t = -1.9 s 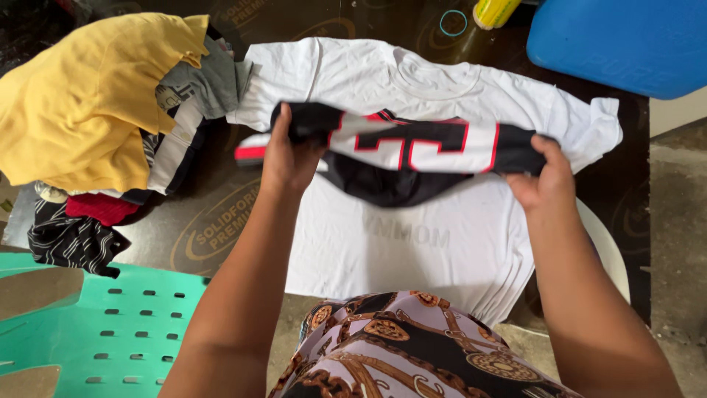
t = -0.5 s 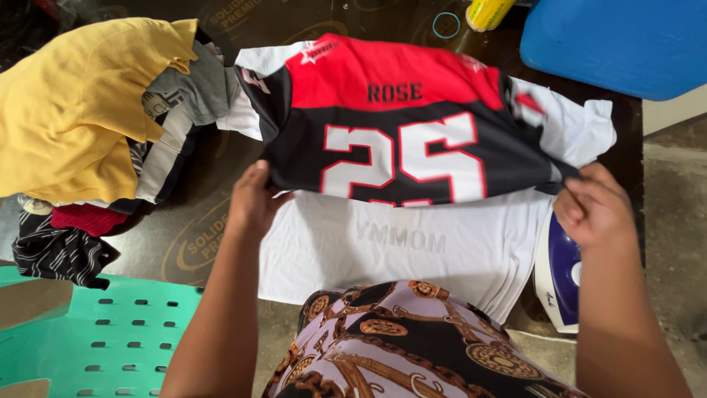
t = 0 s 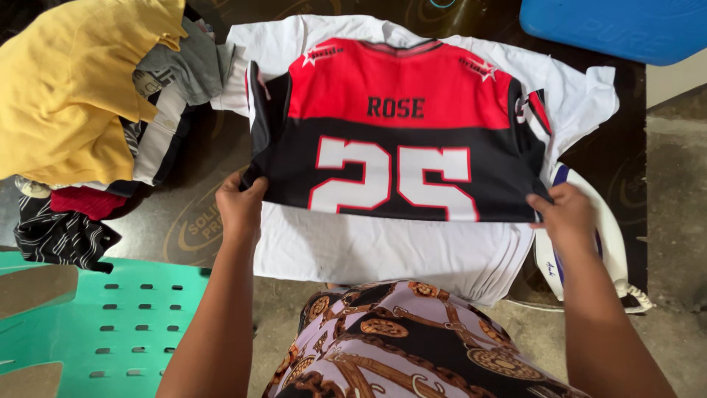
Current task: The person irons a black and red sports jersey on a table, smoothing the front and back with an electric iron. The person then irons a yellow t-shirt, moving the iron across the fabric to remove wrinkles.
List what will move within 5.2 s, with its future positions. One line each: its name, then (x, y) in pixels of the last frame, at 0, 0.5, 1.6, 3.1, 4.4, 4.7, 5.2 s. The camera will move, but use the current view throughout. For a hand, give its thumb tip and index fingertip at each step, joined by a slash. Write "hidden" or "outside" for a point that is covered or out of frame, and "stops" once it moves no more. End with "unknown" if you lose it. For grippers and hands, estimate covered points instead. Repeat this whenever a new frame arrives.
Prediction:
black and red sports jersey: (395, 133) (395, 173) (400, 195) (402, 195) (411, 168) (411, 168) (411, 156)
white and purple electric iron: (579, 238) (579, 238) (579, 238) (579, 238) (579, 238) (579, 238) outside
left hand: (263, 180)/(261, 178) (264, 232)/(267, 223) (357, 138)/(347, 133) (301, 85)/(289, 72) (345, 177)/(328, 144) (439, 215)/(439, 185) (569, 175)/(576, 167)
right hand: (529, 198)/(540, 198) (528, 248)/(523, 246) (464, 122)/(474, 113) (546, 100)/(557, 104) (484, 181)/(508, 154) (546, 198)/(560, 176) (625, 218)/(654, 189)

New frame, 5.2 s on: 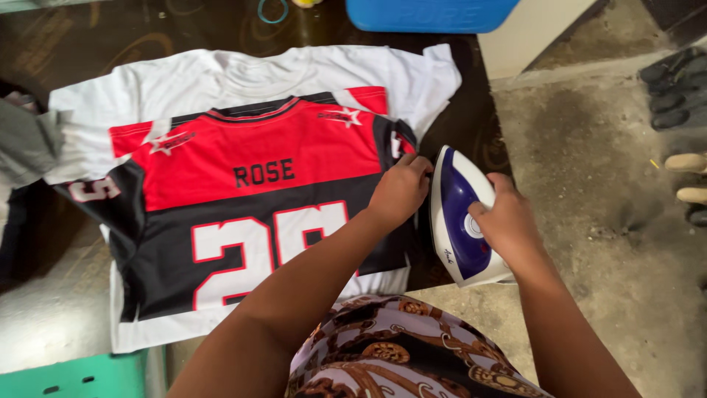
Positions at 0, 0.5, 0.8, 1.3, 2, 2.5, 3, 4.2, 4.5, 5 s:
white and purple electric iron: (471, 218) (545, 207) (538, 204) (438, 226) (303, 216) (255, 230) (221, 245) (158, 241) (191, 194) (137, 226)
left hand: (424, 179)/(428, 170) (407, 168)/(395, 163) (437, 208)/(437, 199) (396, 232)/(399, 225) (265, 235)/(246, 208) (278, 236)/(261, 206) (201, 247)/(182, 219) (192, 248)/(181, 221) stops
right hand: (474, 206)/(492, 176) (501, 210)/(519, 178) (500, 206)/(520, 174) (449, 198)/(466, 162) (355, 175)/(367, 141) (344, 193)/(363, 170) (334, 208)/(349, 185) (297, 188)/(310, 166) (301, 141)/(319, 130) (264, 166)/(278, 147)

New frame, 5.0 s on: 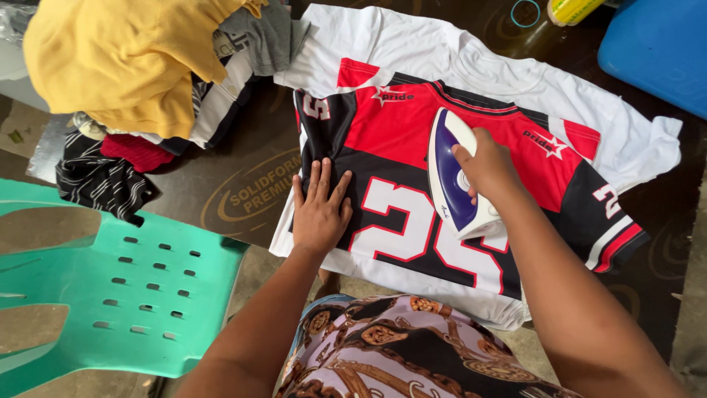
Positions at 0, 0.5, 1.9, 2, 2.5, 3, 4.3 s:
white and purple electric iron: (463, 177) (420, 193) (389, 187) (389, 202) (363, 222) (360, 228) (398, 202)
right hand: (454, 149)/(468, 135) (404, 170)/(417, 151) (372, 168)/(386, 144) (372, 184)/(383, 157) (348, 215)/(350, 182) (347, 229)/(342, 195) (381, 182)/(395, 156)

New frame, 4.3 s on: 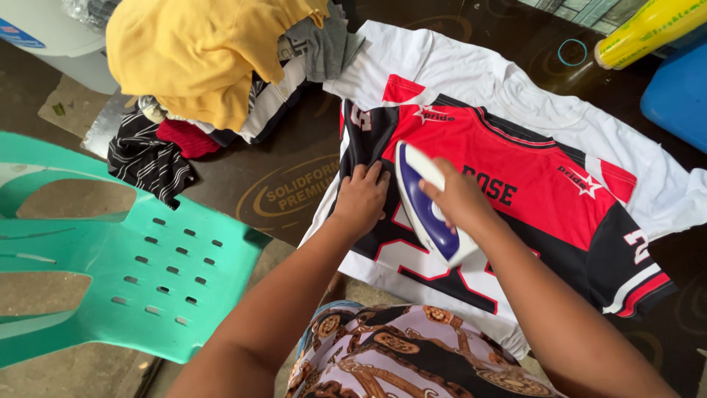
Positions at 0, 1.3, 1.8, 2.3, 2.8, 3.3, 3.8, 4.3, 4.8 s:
white and purple electric iron: (434, 207) (443, 170) (451, 172) (485, 174) (498, 179) (527, 192) (553, 231) (563, 255) (578, 266)
left hand: (379, 218)/(387, 173) (396, 190)/(391, 152) (395, 187)/(392, 148) (423, 233)/(441, 158) (422, 233)/(444, 154) (424, 234)/(445, 156) (474, 263)/(508, 194) (477, 263)/(513, 188) (473, 263)/(508, 185)
right hand: (420, 185)/(435, 161) (432, 142)/(452, 125) (442, 144)/(458, 139) (477, 143)/(496, 133) (493, 151)/(511, 137) (526, 157)/(539, 155) (557, 202)/(584, 192) (564, 227)/(588, 217) (587, 240)/(606, 232)

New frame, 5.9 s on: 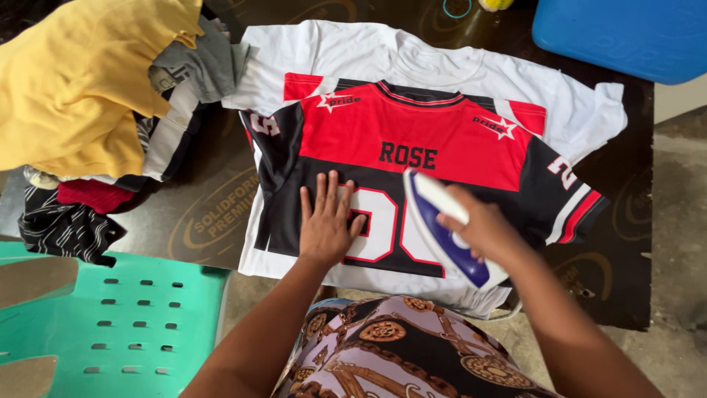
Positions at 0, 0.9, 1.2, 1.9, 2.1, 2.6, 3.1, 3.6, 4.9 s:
black and red sports jersey: (404, 179) (404, 179) (404, 179) (404, 179) (404, 179) (404, 179) (404, 179) (404, 179) (349, 168)
white and purple electric iron: (453, 230) (329, 243) (310, 268) (321, 242) (347, 227) (431, 227) (480, 201) (580, 243) (532, 230)
left hand: (364, 217)/(349, 180) (293, 220)/(296, 196) (270, 217)/(275, 199) (307, 227)/(298, 201) (344, 249)/(339, 206) (390, 247)/(398, 184) (390, 255)/(401, 184) (477, 275)/(482, 231) (406, 202)/(386, 193)
right hand: (437, 217)/(448, 188) (348, 228)/(343, 194) (344, 259)/(329, 224) (344, 216)/(355, 185) (368, 198)/(381, 174) (426, 207)/(442, 184) (469, 175)/(488, 167) (537, 224)/(564, 212) (498, 202)/(516, 177)

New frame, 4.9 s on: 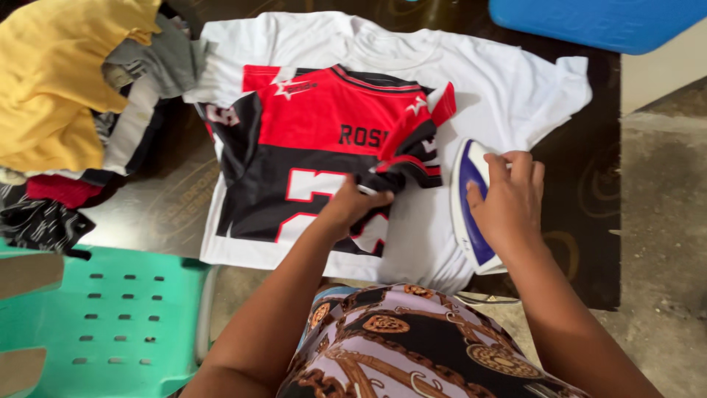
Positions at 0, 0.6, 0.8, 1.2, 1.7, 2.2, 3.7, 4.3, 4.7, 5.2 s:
black and red sports jersey: (329, 160) (312, 155) (320, 155) (351, 144) (355, 165) (347, 166) (352, 134) (343, 135) (350, 144) (350, 144)
white and purple electric iron: (486, 208) (494, 221) (494, 221) (494, 221) (494, 221) (494, 221) (494, 221) (494, 221) (494, 221) (546, 229)
left hand: (387, 192)/(369, 184) (317, 157)/(339, 158) (334, 163)/(350, 166) (284, 170)/(297, 169) (298, 196)/(308, 193) (257, 179)/(282, 181) (237, 212)/(247, 216) (220, 216)/(214, 216) (290, 223)/(291, 216) (430, 239)/(457, 229)
right hand: (474, 188)/(490, 163) (328, 241)/(353, 237) (345, 222)/(341, 223) (464, 150)/(465, 146) (425, 164)/(431, 157) (455, 169)/(440, 166) (445, 214)/(450, 229) (447, 220)/(443, 217) (504, 218)/(506, 202) (533, 219)/(557, 210)

